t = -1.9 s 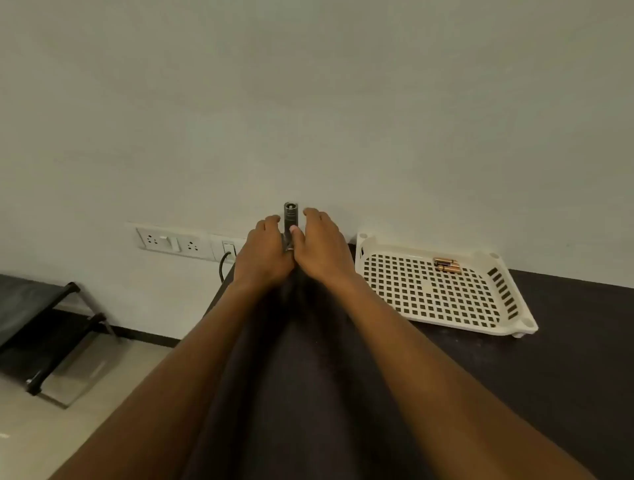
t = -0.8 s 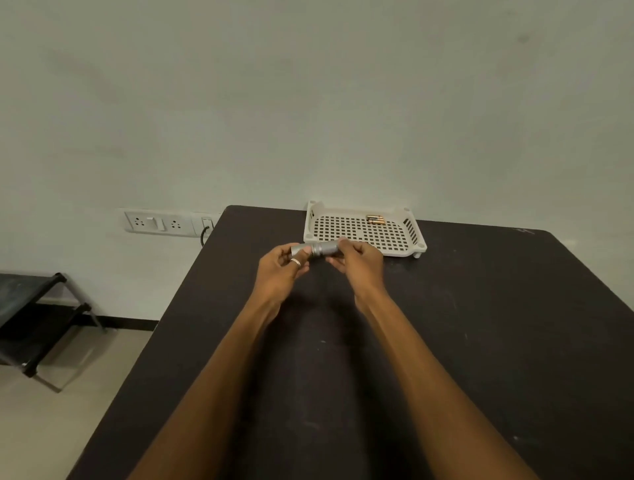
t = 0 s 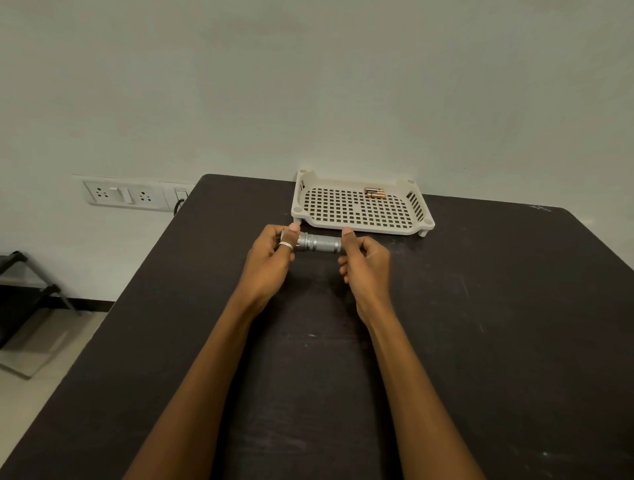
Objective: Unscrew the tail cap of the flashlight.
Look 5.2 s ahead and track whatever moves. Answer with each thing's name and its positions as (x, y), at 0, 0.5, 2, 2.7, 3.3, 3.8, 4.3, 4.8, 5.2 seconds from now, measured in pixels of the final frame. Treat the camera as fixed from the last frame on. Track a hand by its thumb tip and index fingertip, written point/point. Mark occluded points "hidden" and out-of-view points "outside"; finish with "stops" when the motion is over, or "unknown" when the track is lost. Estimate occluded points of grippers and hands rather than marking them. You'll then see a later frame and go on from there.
silver flashlight body: (311, 241) (312, 242) (299, 238) stops
flashlight tail cap: (346, 244) (346, 243) (333, 240) stops
left hand: (294, 223)/(298, 237) (294, 223)/(296, 237) (276, 221)/(286, 231) stops
right hand: (347, 228)/(340, 247) (347, 225)/(340, 248) (333, 238)/(330, 230) (331, 241)/(331, 229) (331, 243)/(330, 232) (331, 235)/(329, 231) (334, 233)/(329, 238) stops

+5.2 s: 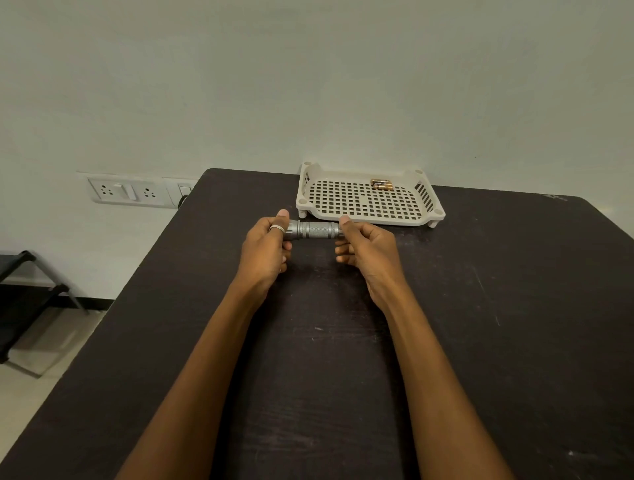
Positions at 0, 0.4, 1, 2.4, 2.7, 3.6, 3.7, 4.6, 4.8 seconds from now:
silver flashlight body: (306, 230) (305, 228) (306, 230) (305, 229) (304, 229) (302, 226) (303, 226) (306, 213) (306, 211)
left hand: (282, 212)/(291, 224) (282, 212)/(291, 223) (282, 213)/(293, 223) (280, 212)/(291, 223) (280, 211)/(290, 224) (277, 211)/(288, 220) (277, 211)/(288, 220) (286, 196)/(290, 192) (287, 195)/(289, 185)
right hand: (341, 220)/(335, 230) (342, 221)/(336, 226) (341, 222)/(336, 229) (341, 220)/(335, 231) (338, 226)/(336, 218) (336, 239)/(346, 219) (337, 243)/(345, 224) (337, 231)/(332, 222) (338, 232)/(332, 222)

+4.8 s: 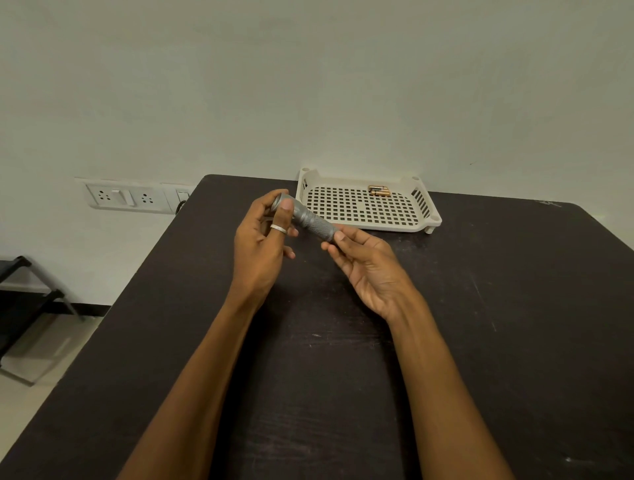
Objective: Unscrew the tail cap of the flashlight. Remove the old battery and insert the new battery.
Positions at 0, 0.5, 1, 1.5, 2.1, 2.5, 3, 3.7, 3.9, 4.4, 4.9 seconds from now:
silver flashlight body: (304, 218) (319, 240) (286, 226) stops
black battery holder: hidden (353, 219) (368, 213) (355, 221) (339, 234) (328, 235) (332, 238) (333, 237) (331, 238) stops
red battery: hidden (354, 215) (366, 212) (352, 223) (339, 237) (332, 235) (335, 238) (354, 232) (365, 240) (359, 247) (352, 254)
left hand: (285, 201)/(287, 191) (319, 252)/(312, 223) (296, 242)/(284, 231) (298, 221)/(265, 205) (329, 235)/(341, 242) (324, 238)/(330, 239) (326, 240)/(332, 241) (326, 237)/(329, 238) (323, 236)/(327, 233) (317, 235)/(325, 233) (315, 234)/(332, 232)
right hand: (336, 238)/(329, 229) (349, 222)/(349, 214) (366, 214)/(366, 206) (354, 218)/(352, 210) (339, 229)/(342, 213) (326, 254)/(336, 224) (324, 257)/(343, 228) (358, 225)/(371, 217) (364, 240)/(371, 232) (362, 240)/(362, 239) (324, 249)/(337, 216)

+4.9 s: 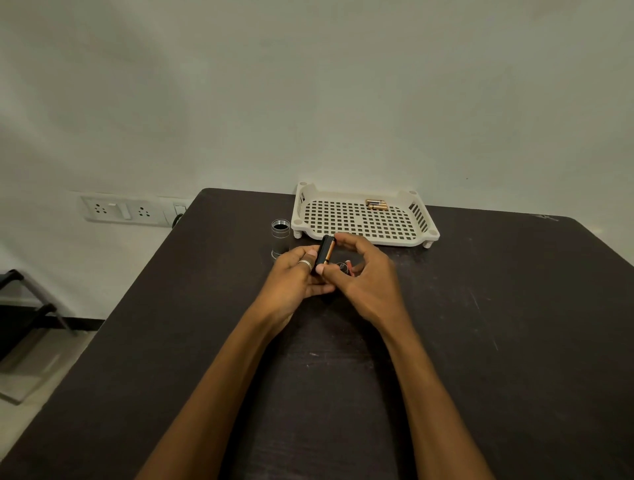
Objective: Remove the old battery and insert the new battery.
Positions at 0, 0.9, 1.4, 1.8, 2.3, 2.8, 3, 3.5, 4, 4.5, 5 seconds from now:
gold battery: (329, 251) (328, 254) (329, 254) (326, 258) (345, 260) (373, 250) (372, 252) (357, 269) stops
left hand: (312, 249)/(330, 247) (319, 251)/(332, 256) (320, 251)/(334, 261) (318, 250)/(332, 260) (316, 248)/(332, 260) (315, 249)/(325, 252) (315, 249)/(325, 251) (315, 248)/(325, 255) (312, 245)/(334, 251) (320, 249)/(334, 253) (319, 249)/(337, 256)
right hand: (321, 265)/(335, 231) (327, 268)/(338, 233) (325, 271)/(337, 234) (322, 273)/(329, 244) (334, 249)/(330, 233) (384, 239)/(373, 243) (370, 252)/(371, 250) (371, 253)/(364, 269) (313, 272)/(330, 234) (318, 271)/(332, 235) (319, 272)/(332, 244)

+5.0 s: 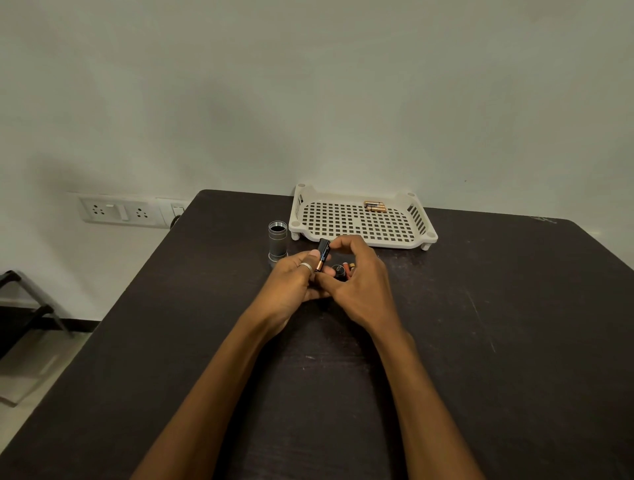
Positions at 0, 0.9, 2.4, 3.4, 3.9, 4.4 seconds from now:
black and copper battery: (323, 258) (323, 261) (327, 263) (382, 263) (373, 267) (363, 272)
right hand: (316, 274)/(329, 246) (325, 271)/(332, 236) (322, 269)/(319, 250) (391, 239)/(384, 253) (364, 257)/(363, 262) (373, 249)/(365, 259)

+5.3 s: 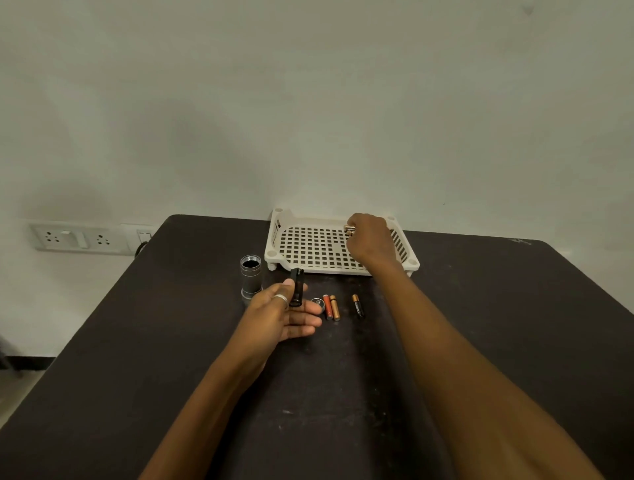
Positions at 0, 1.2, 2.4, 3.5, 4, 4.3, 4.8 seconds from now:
black and copper battery: hidden (360, 220) (299, 290) (300, 284) stops
left hand: (292, 278)/(310, 288) (291, 278)/(309, 288) (290, 280)/(312, 288) (301, 290)/(315, 292) (300, 285)/(315, 289) stops
right hand: (361, 236)/(353, 231) (365, 226)/(357, 215) (299, 291)/(301, 281) (296, 304)/(305, 263) (307, 302)/(307, 264) (368, 252)/(361, 235) (360, 243)/(352, 236)

